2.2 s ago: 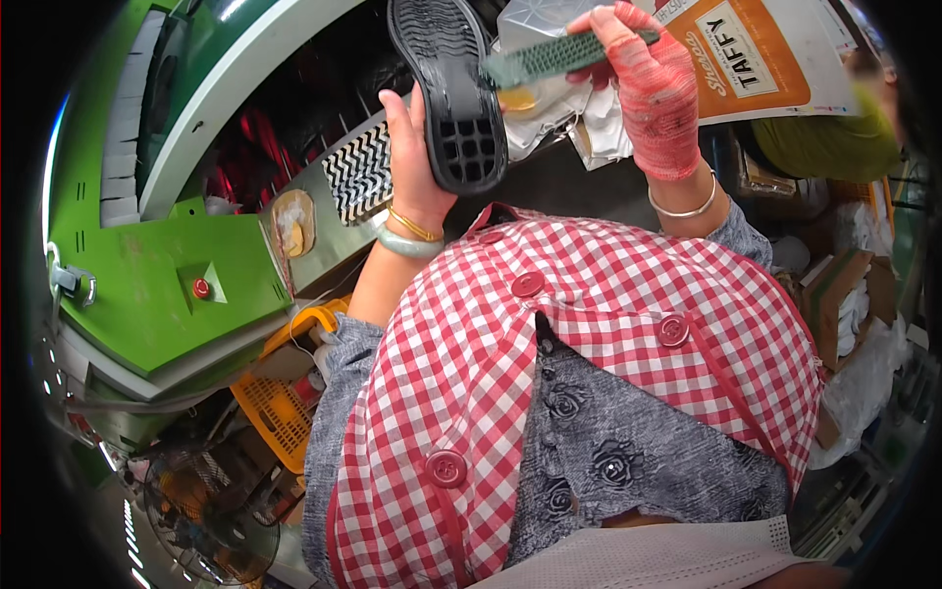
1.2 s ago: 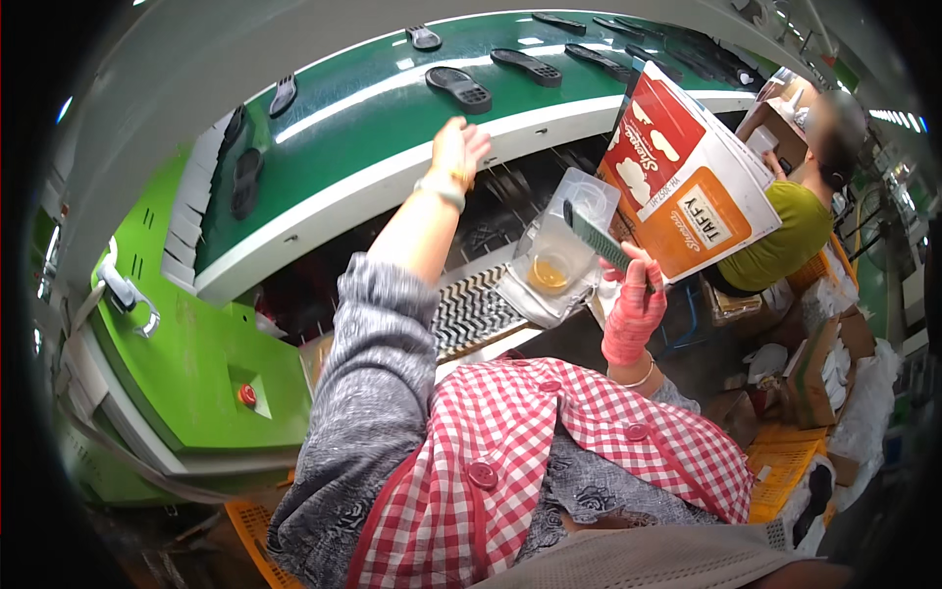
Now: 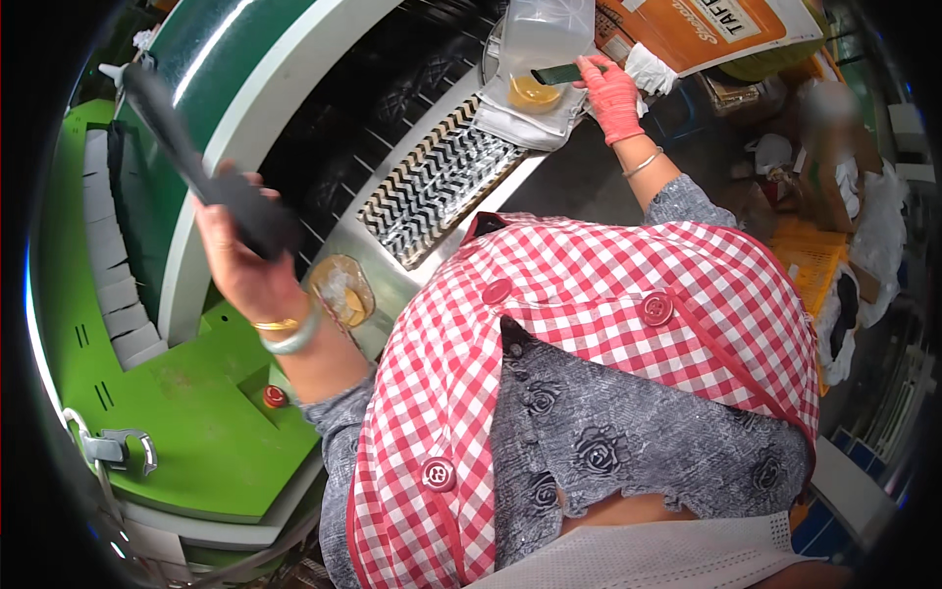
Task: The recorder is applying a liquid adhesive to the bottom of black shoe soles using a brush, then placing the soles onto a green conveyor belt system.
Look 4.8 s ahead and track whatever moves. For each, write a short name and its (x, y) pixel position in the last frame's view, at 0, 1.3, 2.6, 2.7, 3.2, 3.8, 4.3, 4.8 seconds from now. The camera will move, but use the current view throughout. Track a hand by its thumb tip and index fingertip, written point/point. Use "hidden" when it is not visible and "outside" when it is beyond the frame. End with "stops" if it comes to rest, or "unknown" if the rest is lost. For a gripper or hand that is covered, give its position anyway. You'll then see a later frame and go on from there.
green adhesive brush: (565, 74) (502, 87) (449, 127) (451, 135) (448, 174) (462, 203) (430, 211) (407, 236)
black shoe sole: (213, 174) (401, 199) (419, 196) (420, 195) (400, 177) (419, 181) (433, 217) (450, 231)
left hand: (212, 212)/(211, 167) (381, 212)/(383, 179) (350, 229)/(407, 171) (350, 226)/(407, 170) (340, 201)/(384, 149) (353, 196)/(410, 147) (360, 182)/(444, 154) (385, 176)/(429, 168)
right hand: (578, 61)/(580, 64) (520, 77)/(515, 73) (470, 103)/(465, 98) (471, 94)/(460, 106) (461, 134)/(453, 147) (470, 167)/(462, 176) (408, 160)/(416, 176) (375, 204)/(390, 211)

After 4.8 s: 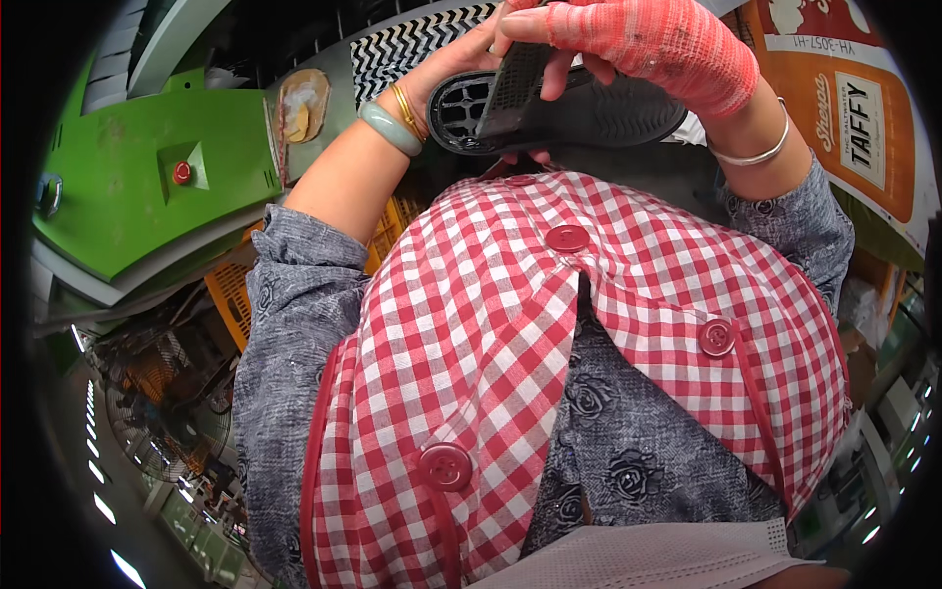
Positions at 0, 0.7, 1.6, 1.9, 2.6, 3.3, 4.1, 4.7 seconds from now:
green adhesive brush: (515, 81) (662, 41) (631, 45) (602, 50) outside outside (497, 54) outside
black shoe sole: (559, 112) (491, 39) (455, 80) (437, 76) (448, 16) (476, 21) (471, 24) (523, 62)
left hand: (513, 15)/(552, 44) (476, 54)/(495, 32) (494, 90)/(488, 53) (482, 73)/(472, 33) outside (562, 16)/outside (515, 6)/(527, 6) (583, 138)/(594, 73)
right hand: (512, 19)/(512, 43) (699, 39)/(688, 39) (653, 44)/(645, 42) (655, 52)/(631, 52) outside outside (579, 13)/(528, 28) outside

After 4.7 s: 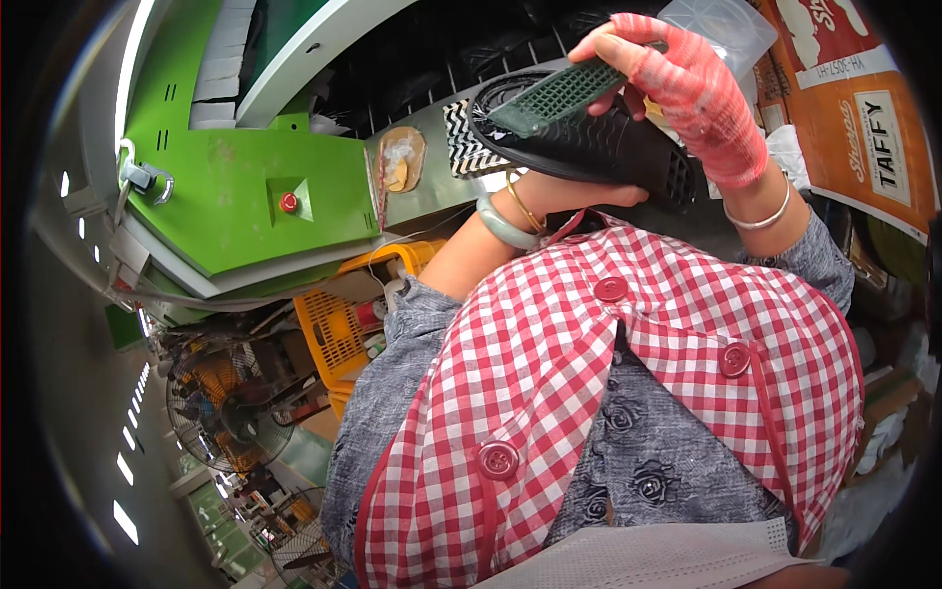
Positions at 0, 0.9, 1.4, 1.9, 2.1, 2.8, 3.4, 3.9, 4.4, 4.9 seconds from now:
green adhesive brush: (567, 93) (617, 98) (663, 132) (659, 92) (651, 103) outside (677, 21) (646, 40) (668, 37) outside
black shoe sole: (589, 138) (597, 140) (609, 128) (614, 101) (617, 98) (608, 94) (543, 41) (511, 41) (514, 30) outside
left hand: (641, 203)/(646, 144) (589, 210)/(623, 143) (576, 170)/(615, 116) (542, 83)/(609, 103) (532, 73)/(613, 97) (488, 96)/(599, 122) (472, 43)/(552, 26) (467, 34)/outside (477, 22)/outside (482, 30)/(593, 8)
right hand: (614, 73)/(589, 66) (653, 54)/(637, 68) (694, 93)/(678, 103) (683, 94)/(689, 89) (692, 89)/(675, 94) (704, 28)/(698, 5) (733, 14)/(707, 3) (673, 6)/(662, 10) outside/(693, 13) outside

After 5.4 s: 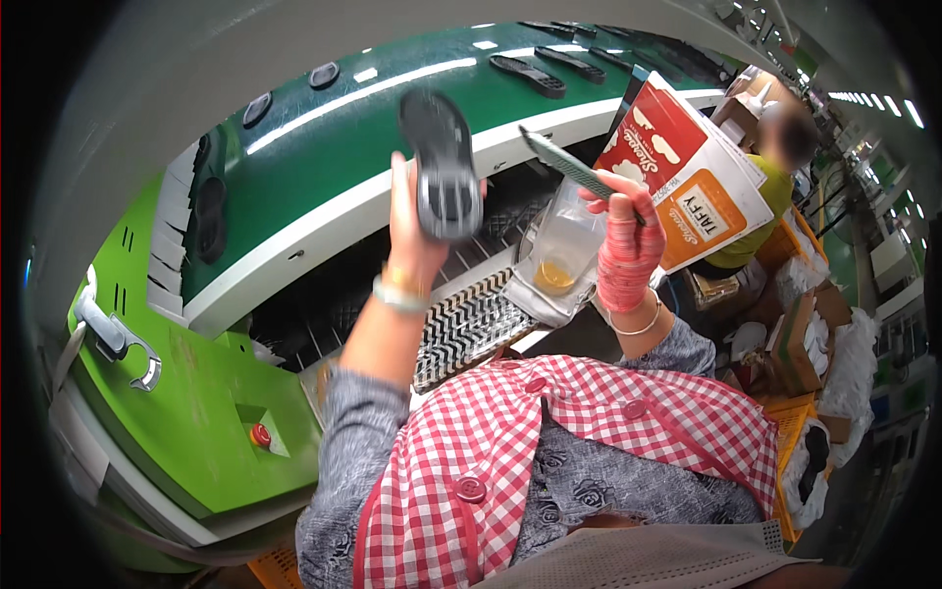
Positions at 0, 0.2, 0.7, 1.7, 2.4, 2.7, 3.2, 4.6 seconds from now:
green adhesive brush: (571, 168) (568, 175) (557, 237) (572, 268) (566, 268) (566, 270) (562, 279) (499, 315)
black shoe sole: (443, 165) (427, 83) (438, 86) hidden hidden hidden hidden hidden
black shoe sole: (210, 219) (210, 219) (182, 238) (470, 306) (482, 334) (477, 341) (474, 348) (468, 303)
left hand: (387, 163)/(444, 149) (394, 102)/(430, 103) (204, 237)/(192, 251) (441, 330)/(452, 304) (455, 337)/(471, 320) (454, 343)/(468, 324) (451, 347)/(465, 333) (407, 306)/(451, 287)
right hand: (601, 195)/(592, 181) (613, 203)/(600, 189) (602, 244)/(583, 239) (574, 264)/(580, 261) (578, 266)/(579, 262) (582, 265)/(577, 260) (581, 270)/(575, 269) (519, 292)/(507, 300)

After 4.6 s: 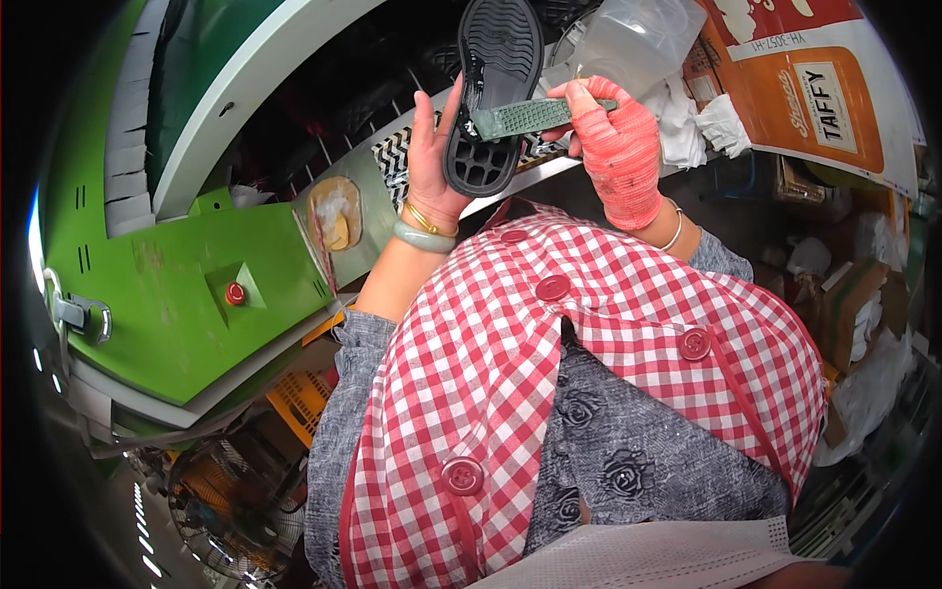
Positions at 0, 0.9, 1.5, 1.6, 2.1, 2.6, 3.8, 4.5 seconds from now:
green adhesive brush: (539, 115) (526, 148) (479, 145) (477, 151) (526, 147) (631, 77) (552, 85) (532, 67)
black shoe sole: (493, 91) (512, 118) (523, 159) (526, 160) (523, 170) (485, 120) (454, 122) (464, 93)
left hand: (411, 97)/(477, 76) (436, 92)/(516, 89) (453, 89)/(528, 109) (458, 92)/(529, 117) (464, 93)/(534, 146) (471, 128)/(479, 108) (510, 107)/(468, 62) (503, 75)/(440, 15)
right hand: (572, 89)/(554, 97) (550, 109)/(538, 119) (468, 97)/(480, 121) (458, 97)/(468, 120) (517, 96)/(515, 112) (656, 62)/(644, 67) (623, 65)/(590, 69) (589, 46)/(555, 45)

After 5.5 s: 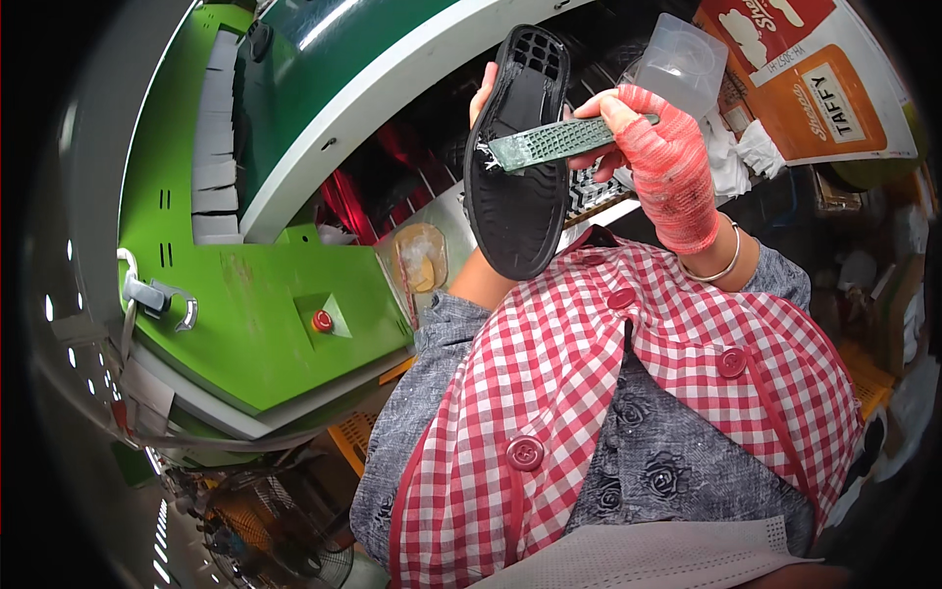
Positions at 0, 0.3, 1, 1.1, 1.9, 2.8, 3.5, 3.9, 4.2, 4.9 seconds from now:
green adhesive brush: (564, 140) (552, 163) (510, 162) (506, 157) (536, 138) (619, 115) (608, 173) (592, 149) (640, 99) (655, 79)
black shoe sole: (520, 150) (519, 148) (540, 171) (540, 175) (552, 181) (544, 136) (558, 135) (556, 125) (562, 127) (541, 115)
left hand: (522, 108)/(490, 70) (485, 81)/(539, 98) (613, 195)/(600, 164) (613, 203)/(602, 166) (581, 233)/(588, 164) (511, 139)/(569, 135) (508, 127)/(574, 129) (496, 128)/(565, 124) (499, 138)/(575, 141) (482, 131)/(551, 118)
right hand: (609, 103)/(585, 117) (593, 124)/(571, 138) (541, 112)/(525, 130) (530, 101)/(517, 122) (540, 86)/(538, 106) (652, 103)/(649, 95) (642, 127)/(625, 140) (619, 178)/(618, 159) (673, 107)/(658, 98) (700, 65)/(680, 64)

